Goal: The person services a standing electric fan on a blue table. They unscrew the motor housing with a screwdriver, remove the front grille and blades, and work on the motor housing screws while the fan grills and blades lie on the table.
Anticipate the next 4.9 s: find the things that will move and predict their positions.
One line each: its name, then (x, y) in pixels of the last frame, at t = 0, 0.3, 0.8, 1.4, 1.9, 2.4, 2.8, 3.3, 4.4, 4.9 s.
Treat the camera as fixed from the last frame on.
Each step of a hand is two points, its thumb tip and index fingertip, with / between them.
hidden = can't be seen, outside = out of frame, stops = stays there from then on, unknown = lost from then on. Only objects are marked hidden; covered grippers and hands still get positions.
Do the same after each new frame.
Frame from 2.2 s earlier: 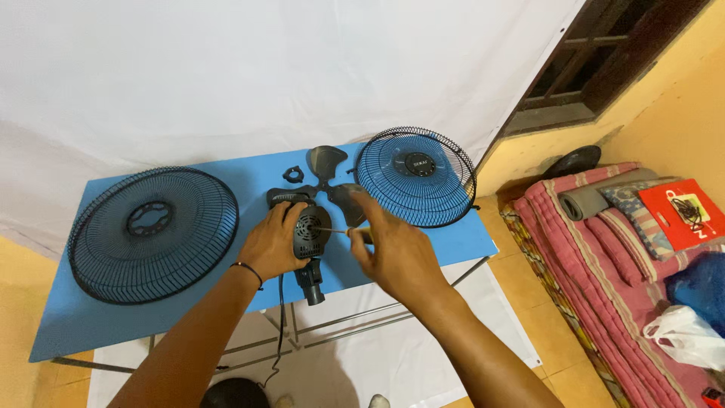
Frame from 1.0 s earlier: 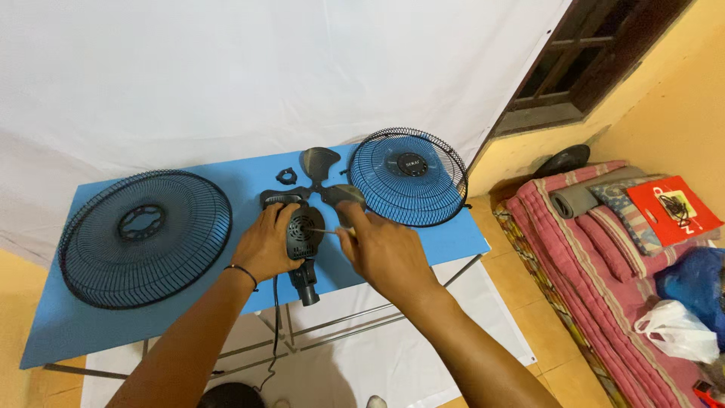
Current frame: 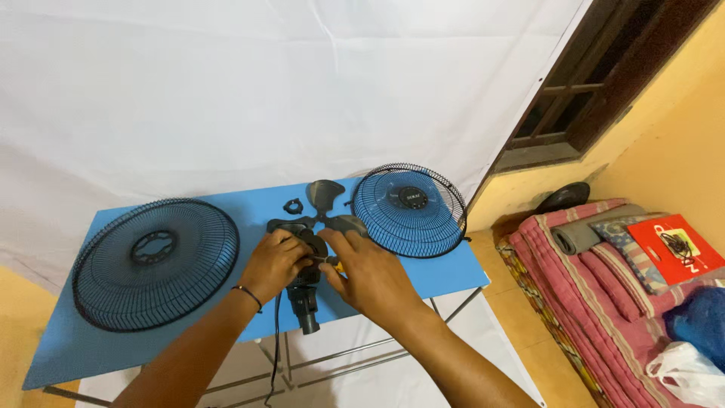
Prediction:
black fan motor housing: (304, 265) (304, 268) (305, 268) (308, 267) (308, 264) (300, 260) (293, 259) (289, 265) (316, 260) (294, 226)
yellow and black screwdriver: (333, 262) (330, 270) (330, 263) (340, 263) (376, 244) (347, 237) (320, 249) (322, 264) (343, 223) (336, 200)
left hand: (306, 264)/(312, 252) (308, 261)/(309, 255) (311, 262)/(310, 256) (313, 268)/(312, 246) (314, 262)/(312, 246) (264, 242)/(261, 258) (261, 231)/(274, 256) (259, 242)/(264, 254) (304, 243)/(294, 231) (317, 248)/(282, 208)
right hand: (322, 267)/(322, 232) (321, 278)/(329, 248) (330, 267)/(342, 244) (339, 268)/(356, 262) (385, 248)/(396, 249) (331, 230)/(334, 246) (307, 222)/(313, 252) (310, 236)/(307, 262) (342, 226)/(329, 231) (316, 209)/(319, 217)

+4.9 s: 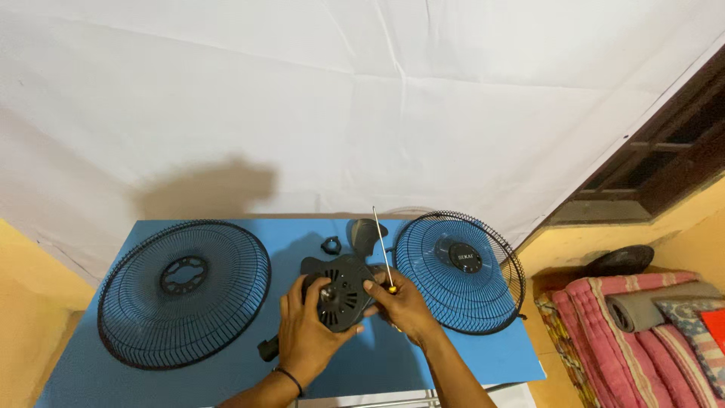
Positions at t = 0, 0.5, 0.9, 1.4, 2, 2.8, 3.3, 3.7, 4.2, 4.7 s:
black fan motor housing: (338, 299) (345, 314) (338, 311) (337, 313) (347, 323) (362, 346) (341, 318) (330, 311) (327, 306) (327, 304)
yellow and black screwdriver: (389, 274) (377, 278) (371, 277) (374, 282) (400, 299) (441, 391) (440, 385) (392, 349) (380, 319) (395, 314)
left hand: (360, 332)/(327, 276) (352, 346)/(327, 300) (318, 329)/(310, 293) (322, 291)/(316, 271) (349, 324)/(345, 285) (366, 351)/(368, 308) (337, 300)/(330, 279) (334, 287)/(343, 281) (337, 268)/(337, 271) (332, 268)/(327, 272)
right hand: (366, 282)/(366, 289) (366, 280)/(356, 284) (361, 274)/(354, 282) (363, 276)/(354, 287) (400, 308)/(393, 302) outside/(439, 390) (447, 407)/(446, 383) (396, 365)/(395, 347) (382, 332)/(391, 317) (394, 323)/(397, 312)

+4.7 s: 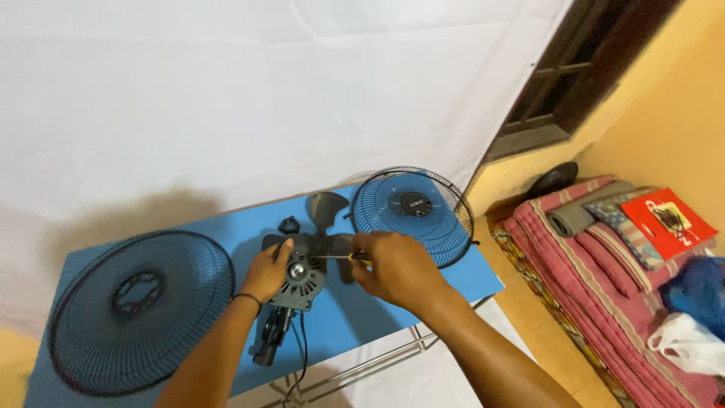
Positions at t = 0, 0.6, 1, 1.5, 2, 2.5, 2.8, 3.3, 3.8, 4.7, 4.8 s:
black fan motor housing: (294, 278) (299, 281) (298, 281) (294, 284) (294, 285) (296, 289) (295, 288) (297, 286) (301, 286) (313, 288) (313, 287)
yellow and black screwdriver: (352, 257) (334, 267) (334, 268) (318, 279) (308, 283) (307, 276) (320, 273) (327, 275) (338, 274) (357, 271) (356, 269)
left hand: (290, 241)/(288, 248) (294, 246)/(289, 253) (289, 248)/(287, 255) (281, 251)/(283, 259) (281, 249)/(276, 255) (290, 257)/(289, 257) (287, 254)/(288, 253) (289, 255)/(288, 265) (290, 253)/(294, 263) (311, 264)/(308, 259) (316, 265)/(307, 252)
right hand: (353, 265)/(354, 256) (339, 272)/(340, 266) (339, 273)/(338, 267) (317, 287)/(317, 280) (310, 291)/(309, 281) (305, 273)/(319, 270) (321, 269)/(348, 275) (325, 281)/(356, 284) (340, 281)/(360, 280) (359, 271)/(366, 279) (358, 267)/(366, 276)

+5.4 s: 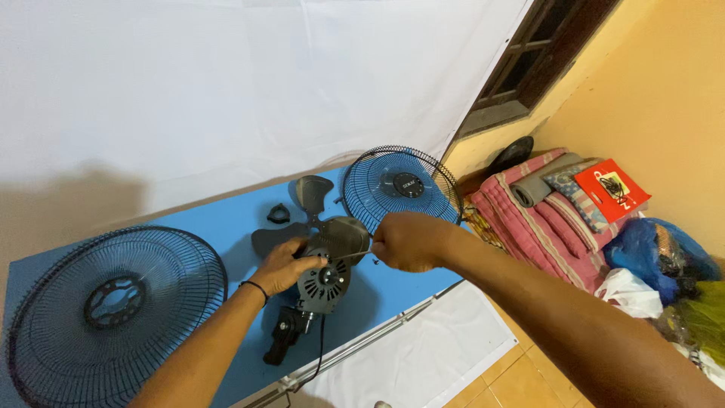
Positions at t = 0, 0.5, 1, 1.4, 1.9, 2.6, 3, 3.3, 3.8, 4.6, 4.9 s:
yellow and black screwdriver: (372, 252) (365, 252) (370, 249) (372, 248) (375, 247) (373, 237) (372, 242) (382, 240) (388, 249) (400, 250) (405, 239)
left hand: (323, 262)/(314, 251) (316, 259)/(305, 249) (323, 259)/(311, 247) (316, 256)/(311, 254) (313, 244)/(305, 247) (306, 241)/(302, 247) (308, 247)/(303, 248) (319, 251)/(311, 252) (326, 252)/(317, 251) stops
right hand: (376, 247)/(390, 258) (380, 261)/(379, 253) (375, 256)/(385, 242) (372, 249)/(395, 245) (372, 250)/(392, 237) (375, 229)/(382, 215) (380, 224)/(385, 215) (385, 220)/(388, 202) (387, 233)/(394, 194) (396, 244)/(396, 200) (405, 224)/(406, 199)

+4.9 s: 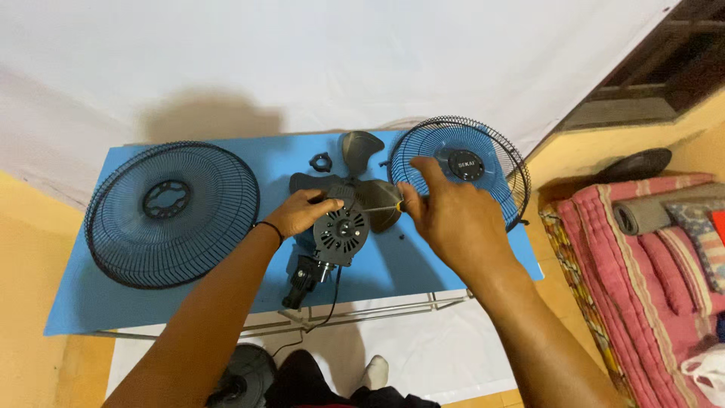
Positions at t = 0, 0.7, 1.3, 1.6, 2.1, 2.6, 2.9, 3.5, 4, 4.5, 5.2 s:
yellow and black screwdriver: (400, 206) (364, 198) (368, 206) (362, 197) (380, 208) (398, 210) (394, 213) (392, 235) (394, 233) (390, 231) (387, 205)
right hand: (402, 190)/(415, 163) (363, 195)/(381, 146) (365, 193)/(394, 155) (357, 190)/(379, 143) (380, 211)/(396, 162) (396, 206)/(423, 177) (395, 223)/(402, 212) (393, 240)/(406, 239) (394, 237)/(407, 237) (389, 230)/(403, 234) (388, 195)/(407, 222)

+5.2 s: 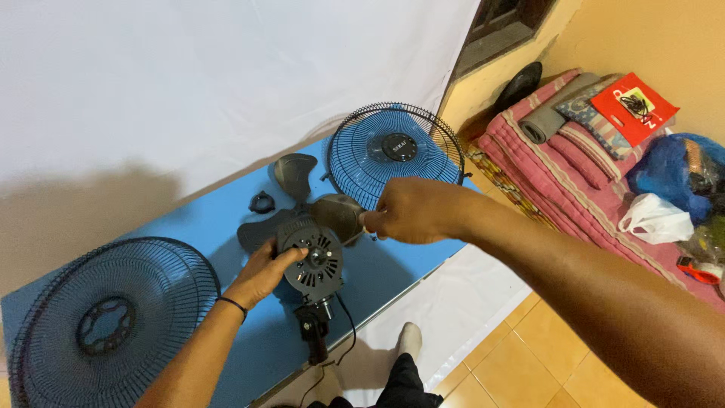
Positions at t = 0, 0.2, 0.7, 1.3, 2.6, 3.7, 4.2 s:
yellow and black screwdriver: (365, 231) (372, 230) (372, 229) (360, 223) (382, 245) stops
right hand: (362, 222)/(390, 237) (370, 224)/(394, 242) (375, 227)/(399, 238) (373, 220)/(386, 208) (384, 241)/(422, 235) (383, 246)/(409, 226) (386, 247)/(413, 247)

